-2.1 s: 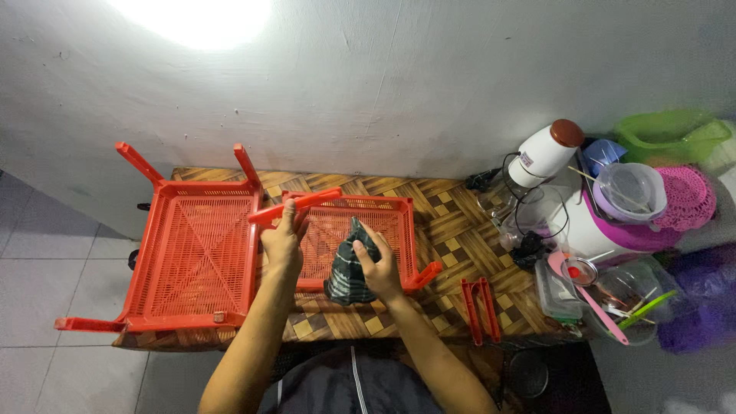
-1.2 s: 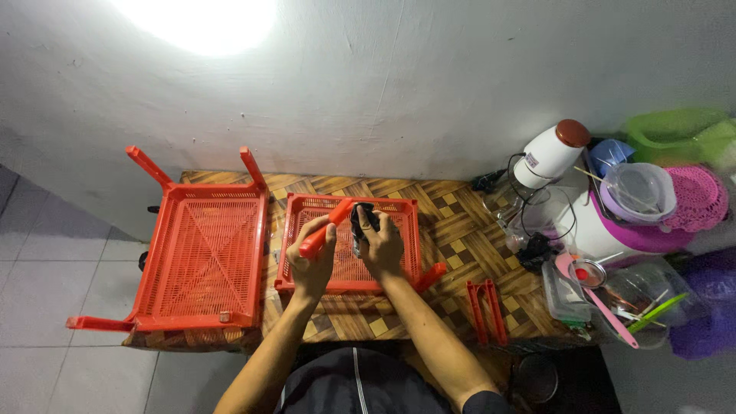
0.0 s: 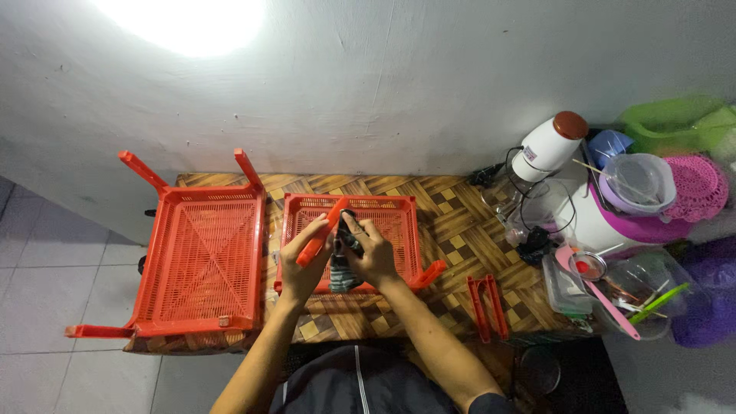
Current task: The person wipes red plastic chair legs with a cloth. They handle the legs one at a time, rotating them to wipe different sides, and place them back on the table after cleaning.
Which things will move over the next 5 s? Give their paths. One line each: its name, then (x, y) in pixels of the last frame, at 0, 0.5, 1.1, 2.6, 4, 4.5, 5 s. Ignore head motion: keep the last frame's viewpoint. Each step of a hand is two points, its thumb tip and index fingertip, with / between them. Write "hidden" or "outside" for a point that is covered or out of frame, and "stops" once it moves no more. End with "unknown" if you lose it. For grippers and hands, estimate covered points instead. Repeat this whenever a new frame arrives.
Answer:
dark green plaid cloth: (345, 253) (364, 243) (346, 259) (359, 254) (353, 260) (366, 255) (370, 248)
left hand: (331, 237)/(324, 219) (323, 238)/(315, 220) (324, 240)/(312, 231) (330, 240)/(319, 231) (344, 240)/(340, 227) (324, 231)/(315, 230) (319, 230)/(314, 235)
right hand: (340, 242)/(345, 215) (362, 231)/(367, 204) (339, 250)/(330, 223) (345, 242)/(336, 214) (345, 246)/(348, 221) (361, 242)/(365, 218) (364, 239)/(367, 222)

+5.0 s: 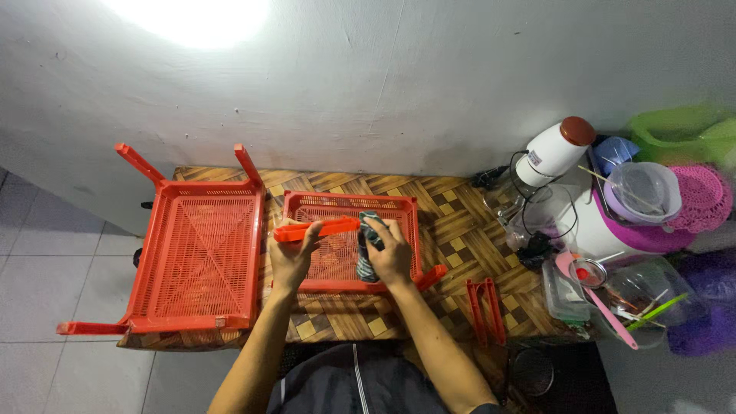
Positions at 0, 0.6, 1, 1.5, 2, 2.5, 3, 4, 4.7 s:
red plastic leg: (319, 229) (314, 223) (336, 217) (329, 224) (326, 220) (331, 220) (325, 216) (317, 214) (319, 222)
dark green plaid cloth: (369, 245) (386, 241) (341, 249) (358, 240) (371, 235) (352, 243) (370, 236) (364, 231) (349, 242)
left hand: (318, 226)/(314, 232) (307, 224)/(308, 221) (314, 219)/(331, 212) (311, 223)/(328, 216) (305, 220)/(319, 215) (310, 222)/(327, 213) (299, 216)/(319, 210) (294, 218)/(311, 215) (318, 215)/(317, 218)
right hand: (364, 235)/(367, 218) (392, 220)/(395, 206) (336, 247)/(339, 227) (352, 234)/(360, 212) (373, 224)/(379, 203) (346, 239)/(344, 214) (368, 228)/(370, 202) (359, 224)/(359, 198) (323, 243)/(337, 211)

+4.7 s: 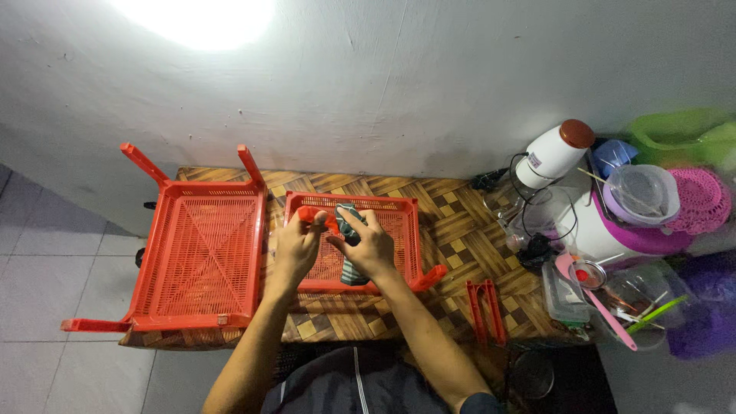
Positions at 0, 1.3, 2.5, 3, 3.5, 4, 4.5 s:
red plastic leg: (323, 221) (325, 213) (343, 221) (350, 217) (348, 217) (350, 213) (347, 203)
dark green plaid cloth: (352, 241) (362, 240) (363, 255) (366, 240) stops
left hand: (323, 214)/(321, 217) (317, 195)/(325, 192) (338, 202)/(347, 204) (346, 199)/(354, 199) (341, 199)/(352, 201) (343, 194)/(352, 196) (340, 181)/(350, 187)
right hand: (327, 242)/(341, 211) (357, 212)/(357, 199) (353, 234)/(352, 216) (357, 219)/(357, 201) (354, 216)/(351, 198) stops

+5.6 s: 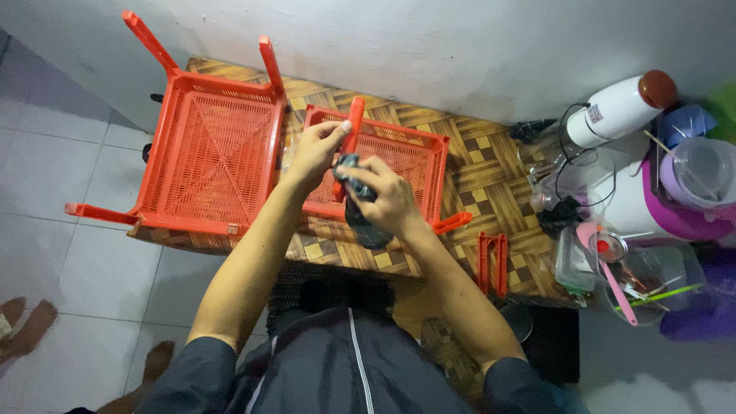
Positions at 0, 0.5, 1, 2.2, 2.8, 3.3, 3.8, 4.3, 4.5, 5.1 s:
red plastic leg: (348, 148) (342, 150) (344, 151) (336, 183) (338, 165) (340, 164) (333, 174) (327, 169) (324, 164) (340, 168)
dark green plaid cloth: (361, 201) (358, 203) (357, 203) (365, 181) (369, 173) (367, 178) (366, 192) (366, 184) (367, 187) (370, 178)
left hand: (349, 122)/(354, 131) (346, 127)/(346, 133) (346, 132)/(345, 137) (348, 140)/(359, 157) (348, 146)/(360, 150) (346, 168)/(360, 146) (341, 176)/(353, 163) (327, 181)/(335, 156) (324, 176)/(319, 145) (334, 188)/(338, 164)
right hand: (347, 187)/(340, 171) (344, 197)/(335, 181) (350, 201)/(335, 184) (364, 177)/(354, 156) (366, 161)/(357, 138) (360, 174)/(349, 150) (353, 183)/(344, 163) (346, 171)/(340, 155) (345, 167)/(340, 153) (363, 168)/(355, 147)

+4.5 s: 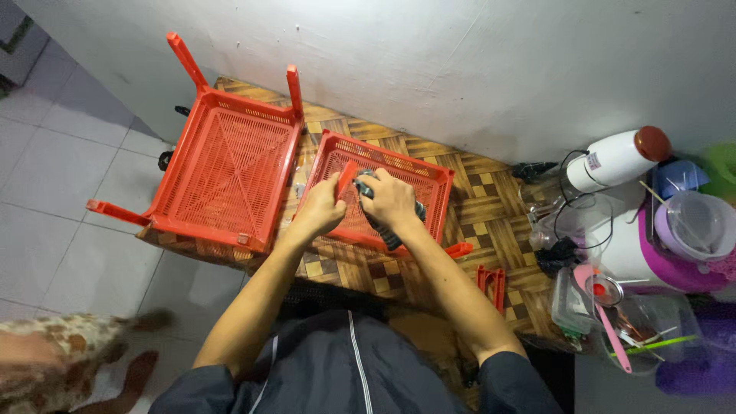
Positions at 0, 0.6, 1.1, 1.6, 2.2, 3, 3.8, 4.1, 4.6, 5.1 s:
red plastic leg: (342, 187) (356, 192) (353, 192) (365, 178) (373, 183) (379, 185) (365, 188) (367, 190) (350, 192) (353, 199)
dark green plaid cloth: (381, 212) (384, 204) (376, 209) (379, 208) (386, 213) (387, 217) (392, 203) (378, 223) (375, 223) (368, 234)
left hand: (341, 198)/(338, 169) (349, 210)/(355, 188) (351, 204)/(354, 183) (365, 195)/(369, 165) (370, 201)/(373, 174) (375, 202)/(381, 177) (363, 203)/(368, 178) (360, 208)/(359, 185) (352, 188)/(359, 193) (345, 201)/(352, 192)
right hand: (361, 192)/(358, 178) (378, 193)/(372, 174) (373, 195)/(365, 176) (374, 198)/(368, 177) (381, 201)/(378, 177) (388, 203)/(385, 179) (388, 194)/(385, 172) (377, 210)/(371, 191) (373, 212)/(366, 193) (360, 230)/(350, 208)

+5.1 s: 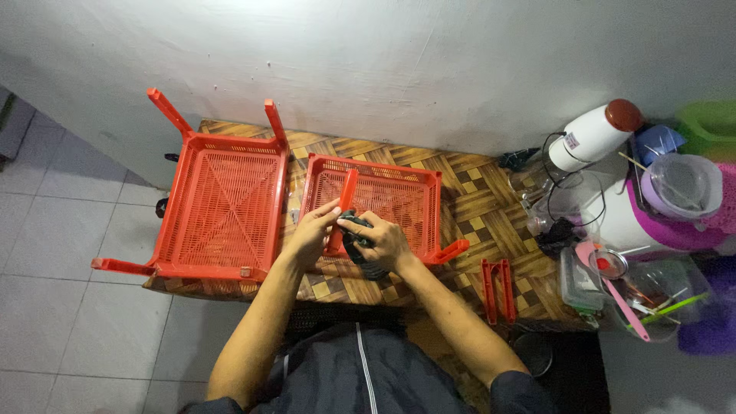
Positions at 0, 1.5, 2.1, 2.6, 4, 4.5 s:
red plastic leg: (343, 210) (325, 198) (320, 201) (295, 219) (300, 228) (286, 231)
dark green plaid cloth: (361, 244) (368, 248) (366, 251) (398, 287) (452, 290) (452, 290)
left hand: (335, 214)/(342, 203) (330, 200)/(322, 188) (331, 203)/(315, 192) (307, 215)/(299, 213) (312, 232)/(306, 224) (298, 234)/(289, 228)
right hand: (353, 241)/(339, 221) (363, 235)/(361, 210) (357, 241)/(356, 217) (394, 267)/(392, 248) (413, 281)/(416, 285) (371, 258)/(370, 247)

